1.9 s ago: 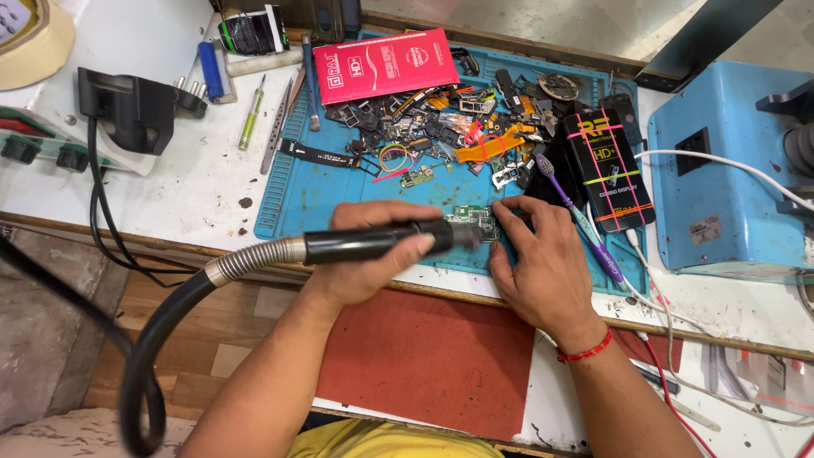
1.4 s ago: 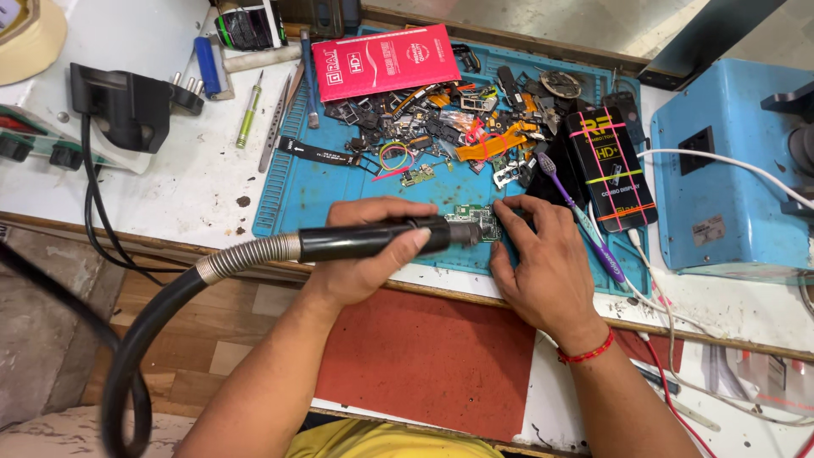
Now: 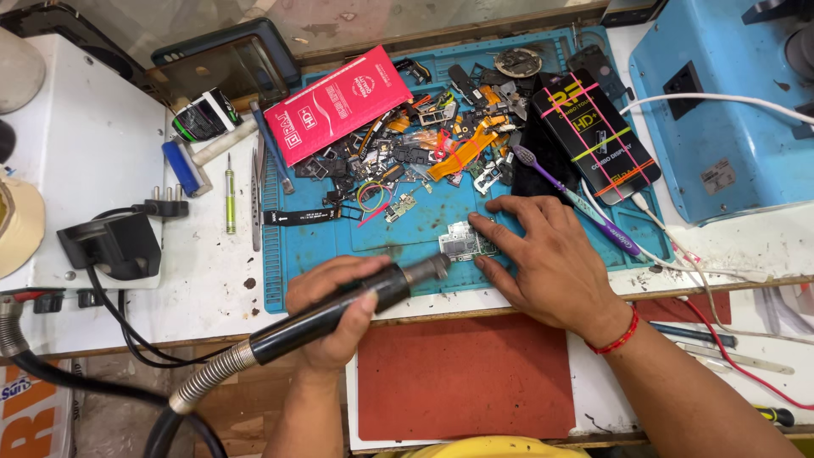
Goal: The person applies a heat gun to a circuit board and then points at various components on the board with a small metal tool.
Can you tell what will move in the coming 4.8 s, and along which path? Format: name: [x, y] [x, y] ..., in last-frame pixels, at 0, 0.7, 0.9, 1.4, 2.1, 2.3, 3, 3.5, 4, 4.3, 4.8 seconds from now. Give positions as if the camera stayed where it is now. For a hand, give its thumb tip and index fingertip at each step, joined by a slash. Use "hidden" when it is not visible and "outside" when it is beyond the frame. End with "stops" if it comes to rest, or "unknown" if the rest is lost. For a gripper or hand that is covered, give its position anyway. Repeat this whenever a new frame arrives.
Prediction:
black heat gun with hose: [341, 310] [334, 291] [335, 293] [339, 292] [324, 302] [318, 300] [341, 296] [331, 288] [335, 289] [346, 296] [358, 286]
left hand: [373, 291]/[373, 261] [369, 282]/[366, 247] [370, 284]/[367, 249] [378, 284]/[375, 250] [350, 283]/[358, 260] [347, 278]/[353, 255] [379, 290]/[377, 256] [367, 279]/[362, 246] [378, 281]/[372, 249] [387, 288]/[381, 251] [388, 270]/[395, 252]

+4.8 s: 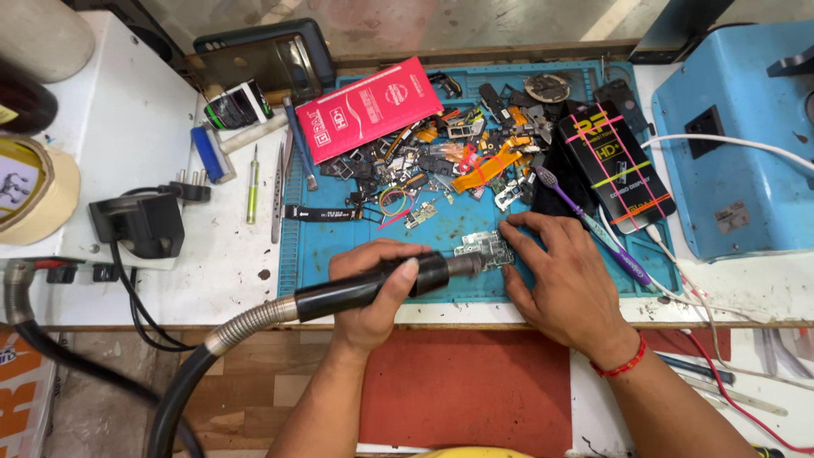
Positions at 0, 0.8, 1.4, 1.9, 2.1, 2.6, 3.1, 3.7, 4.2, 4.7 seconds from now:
black heat gun with hose: [379, 282] [391, 283] [376, 273] [377, 273] [394, 285] [441, 341] [125, 226] [139, 206] [140, 217] [140, 217]
purple toothbrush: [594, 229] [594, 229] [594, 229] [594, 229] [594, 229] [594, 229] [594, 229] [581, 199] [528, 247] [504, 265]
left hand: [411, 269]/[418, 252] [427, 275]/[428, 251] [416, 265]/[418, 243] [418, 261]/[419, 240] [431, 271]/[426, 246] [458, 358]/[445, 288] [107, 323]/[101, 289] [147, 286]/[175, 269] [467, 291]/[451, 255] [474, 284]/[457, 249]
right hand: [508, 270]/[503, 225] [509, 272]/[502, 225] [506, 268]/[502, 223] [508, 269]/[503, 224] [508, 270]/[504, 225] [486, 304]/[476, 259] [505, 283]/[542, 211] [587, 229]/[595, 196] [560, 290]/[536, 248] [545, 307]/[515, 260]

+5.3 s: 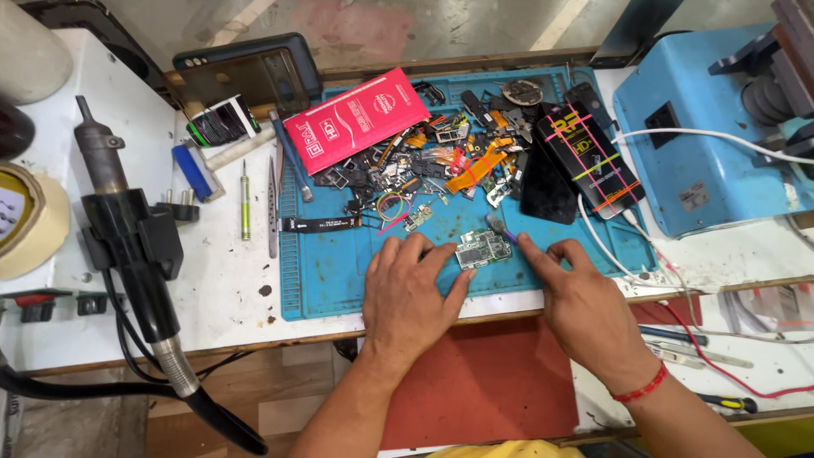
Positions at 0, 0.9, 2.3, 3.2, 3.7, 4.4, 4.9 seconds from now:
purple toothbrush: [509, 235] [516, 233] [499, 261] [493, 254] [485, 257] [508, 225] [479, 256]
left hand: [472, 278]/[455, 250] [473, 280]/[459, 251] [556, 398]/[555, 357] [477, 288]/[463, 264] [474, 285]/[466, 266] [475, 286]/[464, 272] [481, 295]/[470, 270]
right hand: [540, 307]/[510, 255] [550, 295]/[516, 250] [526, 317]/[499, 260] [525, 303]/[496, 254] [529, 306]/[493, 257] [531, 297]/[498, 247] [512, 312]/[487, 253]

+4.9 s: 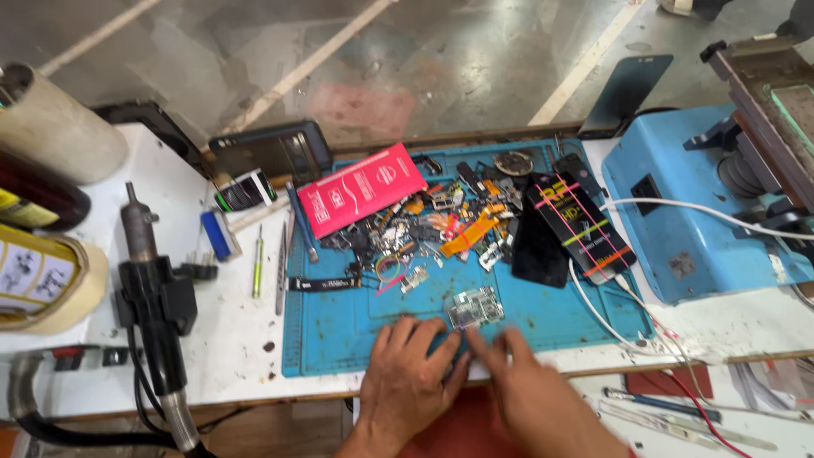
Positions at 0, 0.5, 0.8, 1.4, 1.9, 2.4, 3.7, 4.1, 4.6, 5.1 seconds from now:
purple toothbrush: [467, 326] [463, 334] [474, 335] [473, 335] [454, 319] [497, 314] [481, 328] [486, 311] [472, 326] [473, 332]
left hand: [470, 365]/[458, 340] [460, 344]/[446, 315] [456, 339]/[446, 307] [457, 344]/[443, 317] [458, 363]/[456, 347] [452, 359]/[446, 354] [461, 357]/[458, 348] [455, 358]/[450, 350] [456, 354]/[452, 342] [455, 354]/[453, 343]
right hand: [506, 383]/[478, 322] [520, 381]/[482, 326] [514, 375]/[486, 326] [522, 384]/[489, 327] [500, 377]/[469, 322] [529, 384]/[502, 327] [526, 373]/[490, 320] [521, 368]/[494, 318] [517, 361]/[481, 313] [520, 372]/[485, 321]

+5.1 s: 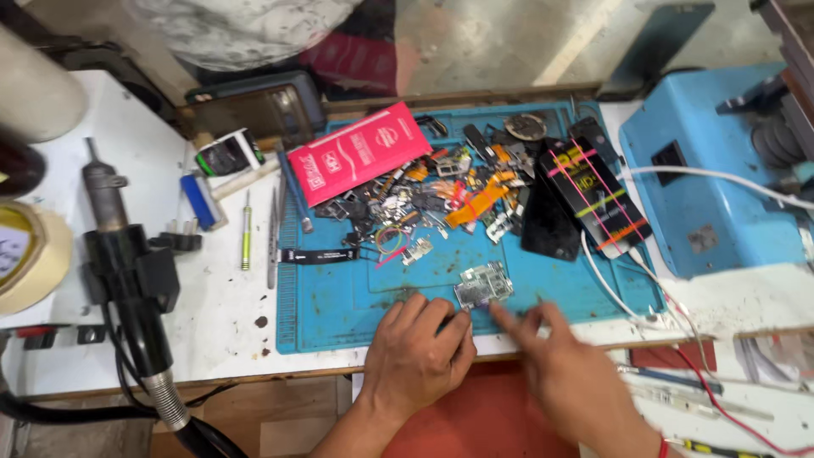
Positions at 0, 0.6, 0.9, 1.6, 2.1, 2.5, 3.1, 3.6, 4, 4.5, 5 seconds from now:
purple toothbrush: [483, 303] [490, 306] [480, 307] [501, 278] [479, 311] [467, 286] [475, 314] [496, 297] [481, 307] [479, 284] [508, 294]
left hand: [466, 327]/[465, 315] [466, 329]/[461, 322] [466, 327]/[464, 309] [464, 328]/[461, 321] [462, 327]/[459, 319] [467, 335]/[461, 330] [466, 325]/[461, 321] [464, 331]/[457, 326] [484, 348]/[473, 348] [507, 383]/[497, 363] [470, 331]/[454, 287]
right hand: [533, 345]/[497, 292] [536, 360]/[509, 301] [527, 347]/[500, 296] [536, 342]/[507, 295] [532, 352]/[494, 292] [520, 357]/[487, 297] [528, 351]/[496, 297] [534, 355]/[497, 300] [526, 352]/[496, 299] [519, 331]/[492, 284] [547, 357]/[516, 305]

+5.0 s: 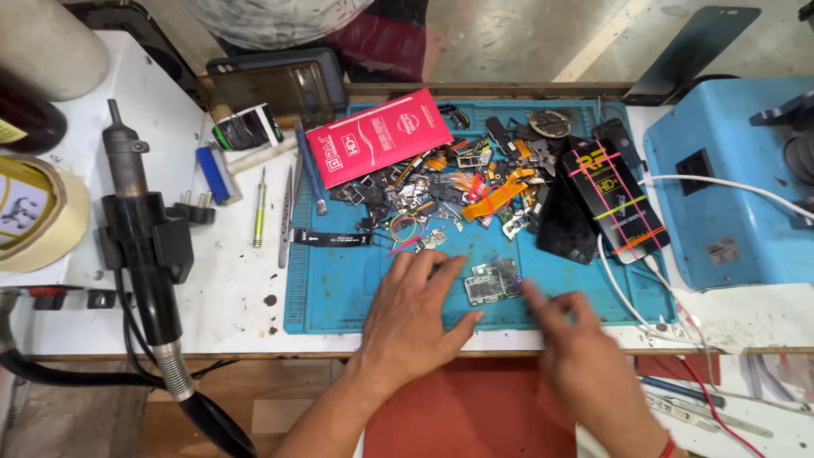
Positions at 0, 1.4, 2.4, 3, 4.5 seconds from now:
purple toothbrush: [518, 282] [499, 289] [514, 276] [505, 293] [483, 298]
left hand: [479, 315]/[466, 271] [474, 302]/[463, 270] [473, 309]/[458, 278] [480, 310]/[462, 279] [479, 326]/[473, 306]
right hand: [552, 348]/[524, 294] [558, 328]/[507, 278] [539, 350]/[517, 290] [536, 349]/[516, 287] [520, 353]/[500, 295]

